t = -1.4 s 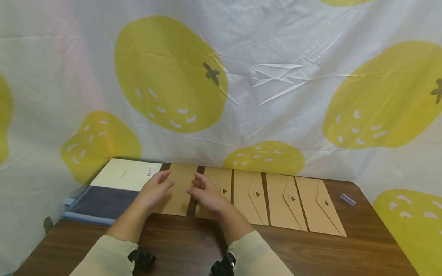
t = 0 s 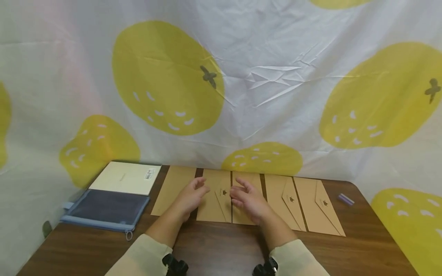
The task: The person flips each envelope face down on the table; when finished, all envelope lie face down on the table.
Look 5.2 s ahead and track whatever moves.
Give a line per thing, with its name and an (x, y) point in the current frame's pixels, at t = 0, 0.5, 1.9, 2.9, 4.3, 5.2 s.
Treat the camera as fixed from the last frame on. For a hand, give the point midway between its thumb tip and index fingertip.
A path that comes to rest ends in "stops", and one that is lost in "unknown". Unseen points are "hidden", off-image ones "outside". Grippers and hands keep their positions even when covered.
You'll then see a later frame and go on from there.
left hand: (211, 180) (212, 180) (219, 177) (203, 178) (229, 177) (244, 186)
right hand: (236, 182) (236, 183) (218, 186) (229, 185) (256, 177) (269, 182)

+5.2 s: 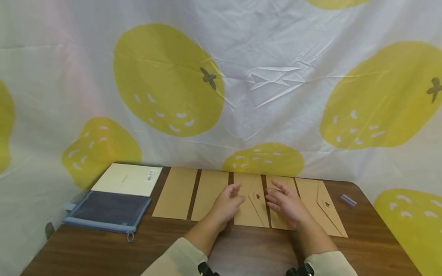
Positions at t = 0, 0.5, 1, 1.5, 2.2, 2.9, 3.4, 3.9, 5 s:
left hand: (245, 187) (243, 187) (245, 188) (256, 193) (258, 190) (247, 187) (239, 188) (242, 189) (282, 194)
right hand: (271, 183) (269, 183) (268, 184) (262, 184) (256, 182) (258, 186) (264, 184) (264, 184) (305, 182)

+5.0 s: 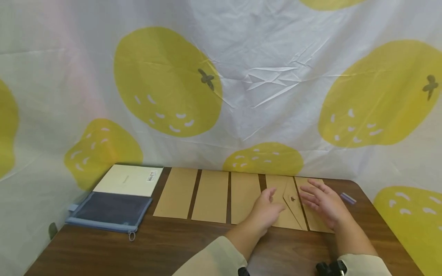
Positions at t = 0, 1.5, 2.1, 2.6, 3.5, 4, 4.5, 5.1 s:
brown paper envelope: (285, 202) (286, 196) (281, 192) (280, 196) (281, 199) stops
left hand: (281, 193) (285, 198) (288, 193) (281, 187) (272, 192) (277, 194) (288, 200) (310, 197)
right hand: (304, 180) (294, 182) (286, 182) (284, 186) (296, 184) (298, 183) (310, 181) (330, 186)

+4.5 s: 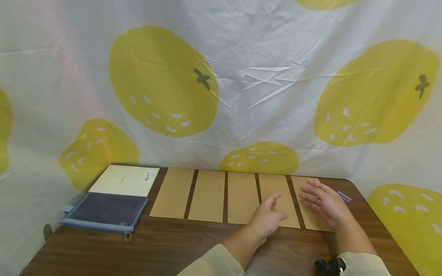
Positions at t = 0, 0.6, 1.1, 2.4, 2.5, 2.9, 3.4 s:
left hand: (285, 199) (306, 196) (309, 198) (322, 195) (322, 194) (315, 191) (305, 196)
right hand: (306, 180) (325, 185) (332, 188) (320, 183) (318, 182) (315, 184) (324, 185)

